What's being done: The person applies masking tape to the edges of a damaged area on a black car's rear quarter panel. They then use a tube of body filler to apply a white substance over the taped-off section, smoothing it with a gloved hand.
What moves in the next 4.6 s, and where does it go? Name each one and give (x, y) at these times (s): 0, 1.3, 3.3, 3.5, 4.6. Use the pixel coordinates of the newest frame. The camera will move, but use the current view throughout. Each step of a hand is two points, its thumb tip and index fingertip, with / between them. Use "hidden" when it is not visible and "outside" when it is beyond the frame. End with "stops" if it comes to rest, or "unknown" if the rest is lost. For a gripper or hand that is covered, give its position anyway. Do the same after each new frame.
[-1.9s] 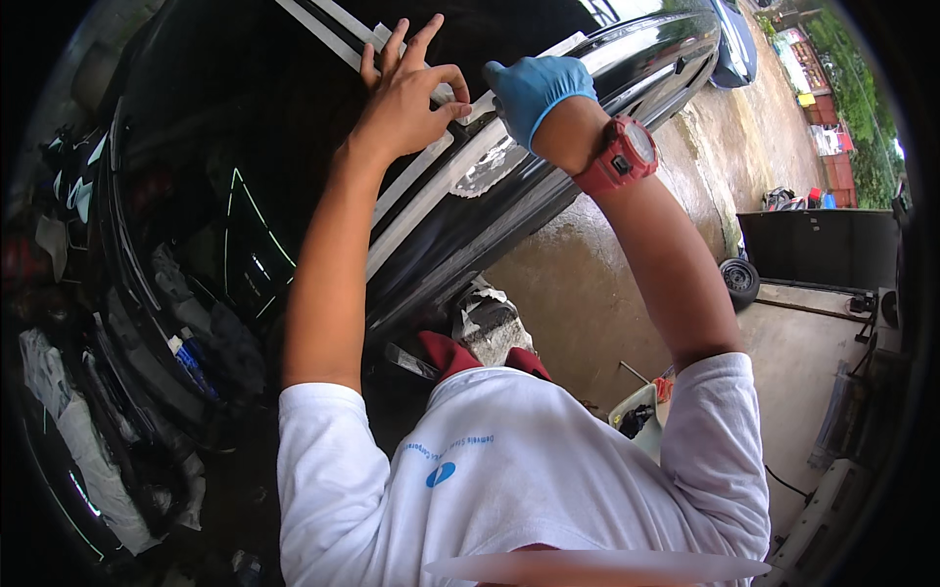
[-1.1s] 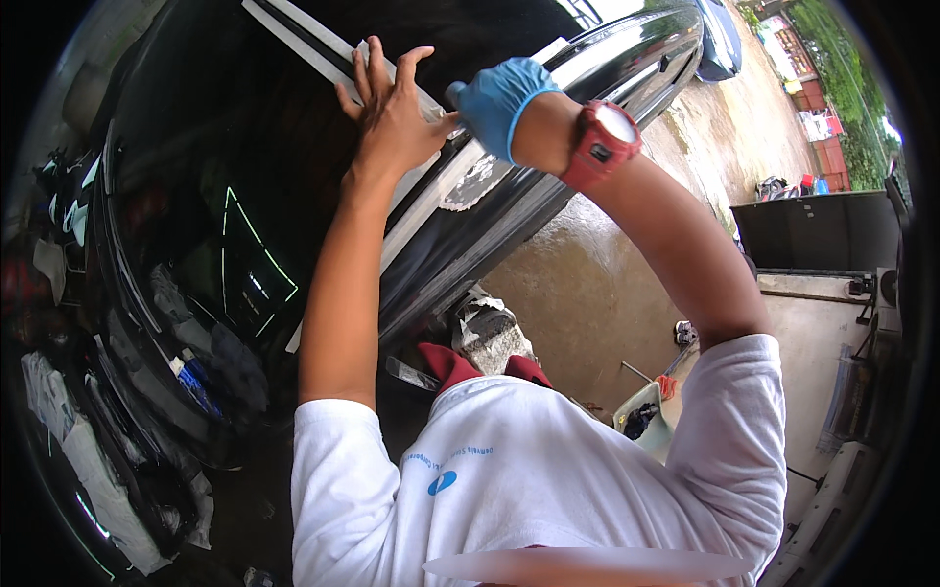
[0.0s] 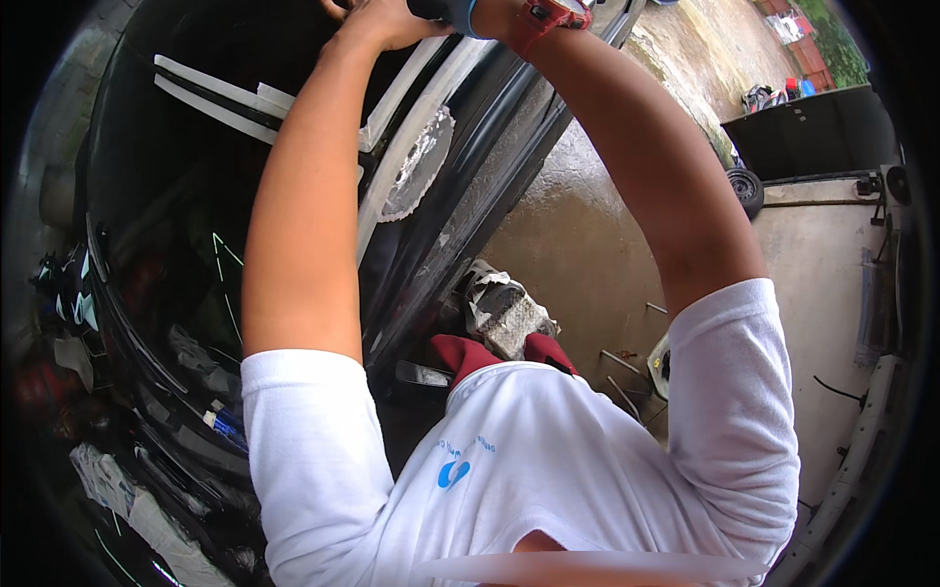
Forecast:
roll of masking tape with yellow core: hidden hidden (230, 387) (239, 367) (240, 375)
left hand: (446, 31)/outside (365, 124)/(278, 58) (250, 388)/(237, 389) (257, 370)/(239, 369) (300, 323)/(260, 308)
right hand: (442, 27)/(455, 7) (623, 308)/(622, 310) (538, 282)/(530, 261) (591, 270)/(591, 256) (444, 155)/(408, 113)

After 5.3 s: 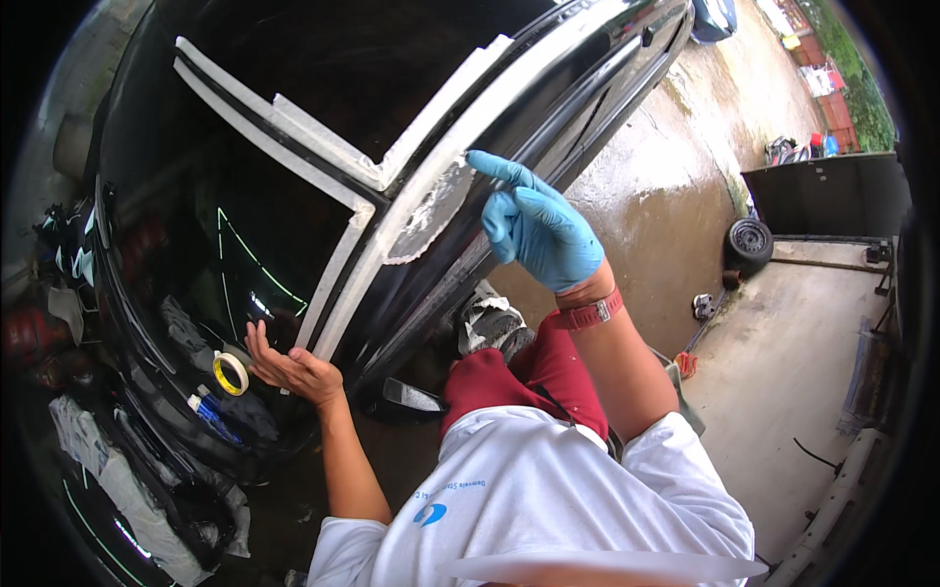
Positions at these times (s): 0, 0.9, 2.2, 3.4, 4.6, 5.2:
blue foil tube of filler: (214, 420) (214, 420) (214, 420) (213, 408) (478, 393) (484, 414)
long strip of masking tape: (194, 402) (194, 402) (194, 402) (198, 395) (508, 383) (508, 398)
left hand: (292, 348)/(261, 320) (540, 393)/(536, 388) (537, 395)/(545, 398) (233, 421)/(220, 432) (513, 421)/(486, 381) (523, 439)/(497, 397)
right hand: (524, 188)/(475, 160) (580, 299)/(562, 258) (534, 267)/(517, 227) (678, 345)/(689, 341) (536, 411)/(540, 398) (532, 411)/(534, 409)

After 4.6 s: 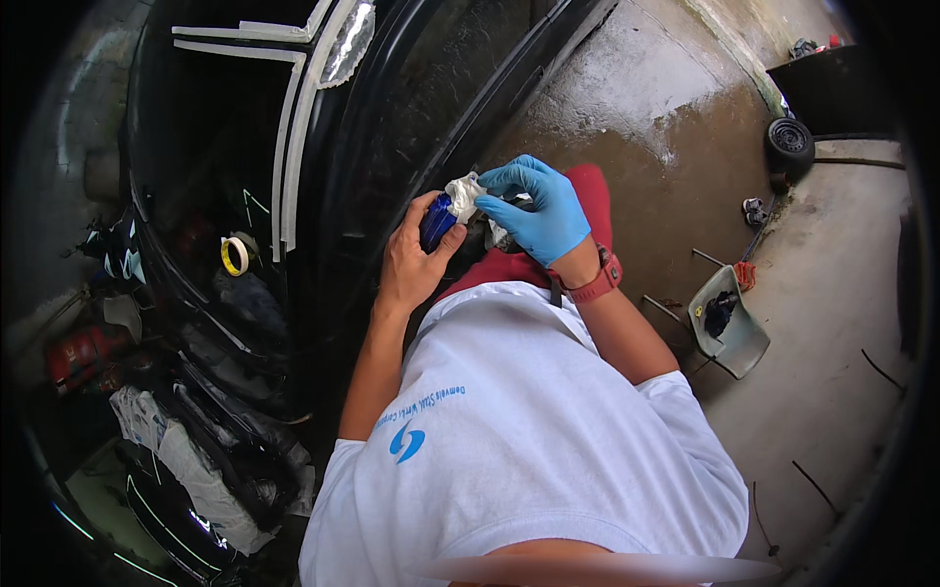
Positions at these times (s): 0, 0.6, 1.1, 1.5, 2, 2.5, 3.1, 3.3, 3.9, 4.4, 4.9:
blue foil tube of filler: (441, 217) (456, 244) (444, 264) (417, 267) (415, 269) (416, 289) (431, 253) (413, 244) (405, 246) (391, 253) (408, 268)
long strip of masking tape: (464, 195) (477, 221) (471, 223) (444, 221) (443, 214) (457, 209) (475, 204) (478, 199) (521, 181) (540, 184) (576, 188)
left hand: (466, 227)/(440, 196) (489, 255)/(456, 214) (483, 275)/(453, 231) (448, 270)/(444, 236) (447, 251)/(441, 226) (462, 262)/(456, 243) (463, 269)/(442, 225) (447, 248)/(420, 215) (434, 257)/(416, 237) (419, 247)/(409, 231) (419, 288)/(411, 249)
right hand: (482, 201)/(486, 189) (492, 218)/(497, 219) (498, 202)/(494, 206) (567, 159)/(559, 156) (465, 231)/(450, 215) (469, 241)/(459, 235) (516, 168)/(506, 170) (546, 168)/(537, 164) (637, 130)/(627, 126) (702, 147)/(696, 142) (753, 142)/(747, 134)

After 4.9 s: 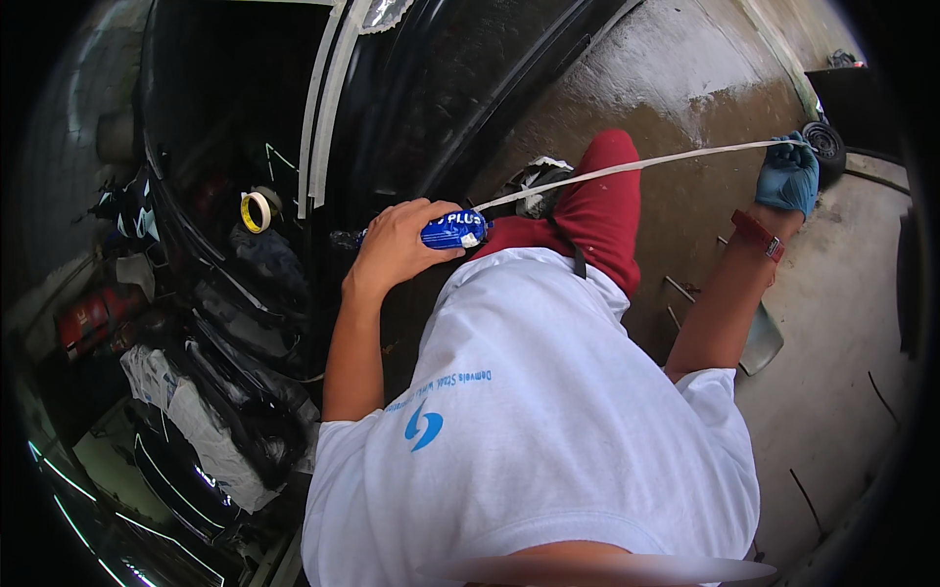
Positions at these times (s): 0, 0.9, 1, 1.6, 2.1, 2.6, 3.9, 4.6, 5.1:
blue foil tube of filler: (448, 230) (377, 225) (367, 221) (388, 200) (399, 204) (406, 206) (429, 204) (431, 208) (434, 210)
long strip of masking tape: (634, 164) (764, 216) (769, 227) (717, 265) (693, 264) (728, 217) (728, 203) (718, 214) (687, 211)
short stained strip of masking tape: hidden (383, 212) (358, 192) (374, 165) (387, 169) (387, 170) (420, 171) (424, 174) (428, 176)
left hand: (459, 253)/(453, 211) (399, 231)/(391, 197) (377, 207)/(382, 179) (389, 175)/(396, 152) (402, 180)/(406, 152) (403, 181)/(408, 156) (433, 182)/(438, 158) (434, 189)/(438, 162) (439, 189)/(443, 163)
right hand: (801, 147)/(797, 138) (883, 267)/(883, 265) (882, 273)/(882, 271) (759, 272)/(760, 268) (765, 287)/(766, 285) (770, 242)/(769, 230) (782, 220)/(782, 209) (785, 222)/(790, 213) (786, 223)/(793, 221)

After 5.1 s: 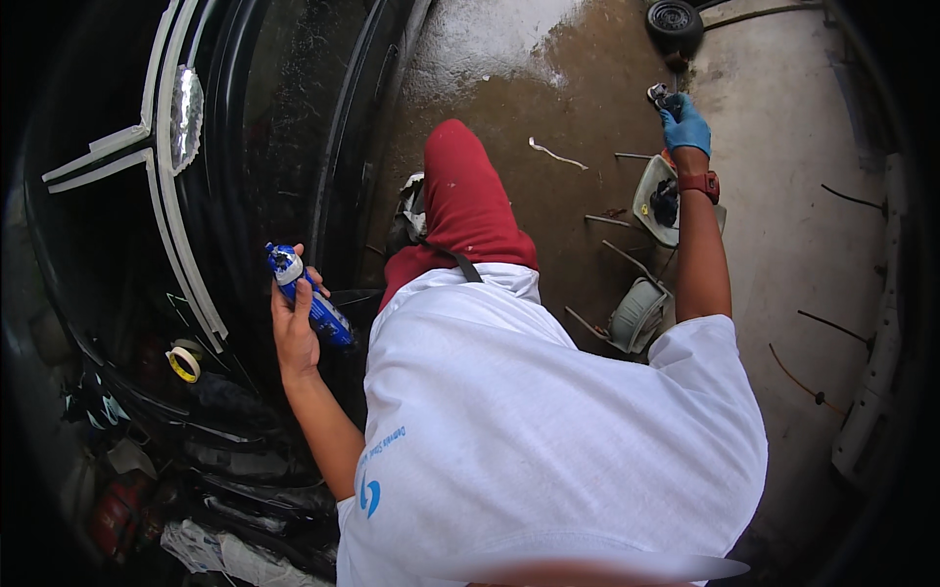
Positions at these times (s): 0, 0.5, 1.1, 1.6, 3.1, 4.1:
blue foil tube of filler: (310, 296) (322, 274) (335, 277) (328, 295) (337, 257) (335, 256)
short stained strip of masking tape: (289, 270) (320, 242) (345, 248) (323, 267) (354, 240) hidden
left hand: (302, 278)/(299, 249) (330, 255)/(310, 241) (355, 261)/(331, 244) (316, 280)/(333, 253) (366, 261)/(319, 226) (365, 261)/(321, 226)
right hand: (659, 108)/(665, 103) (429, 178)/(427, 154) (347, 235)/(343, 217) (491, 92)/(490, 82) (382, 241)/(358, 232) (375, 244)/(364, 235)

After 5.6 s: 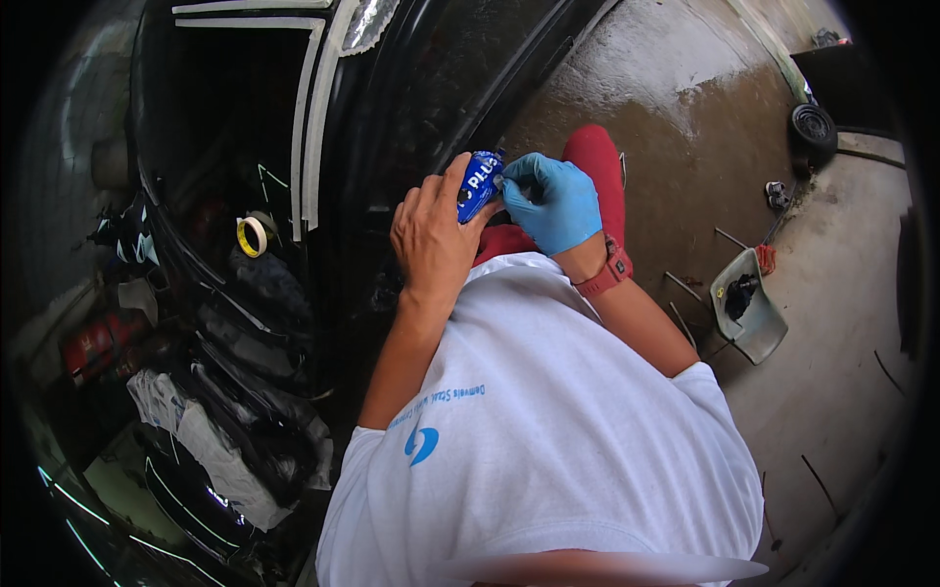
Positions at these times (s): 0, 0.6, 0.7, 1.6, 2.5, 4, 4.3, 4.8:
blue foil tube of filler: (474, 191) (470, 192) (469, 192) (448, 213) (389, 239) (440, 227) (450, 213) (451, 221)
short stained strip of masking tape: (498, 182) hidden hidden (491, 184) (720, 160) hidden hidden hidden
left hand: (490, 206)/(463, 155) (480, 207)/(463, 156) (480, 208)/(462, 157) (479, 205)/(450, 171) (340, 207)/(412, 199) (454, 235)/(448, 203) (472, 217)/(460, 184) (473, 220)/(463, 200)
right hand: (503, 185)/(511, 183) (493, 186)/(501, 185) (491, 187)/(500, 183) (500, 177)/(500, 186) (730, 175)/(728, 176) (754, 258)/(758, 253) (639, 181)/(642, 164) (499, 209)/(489, 193)

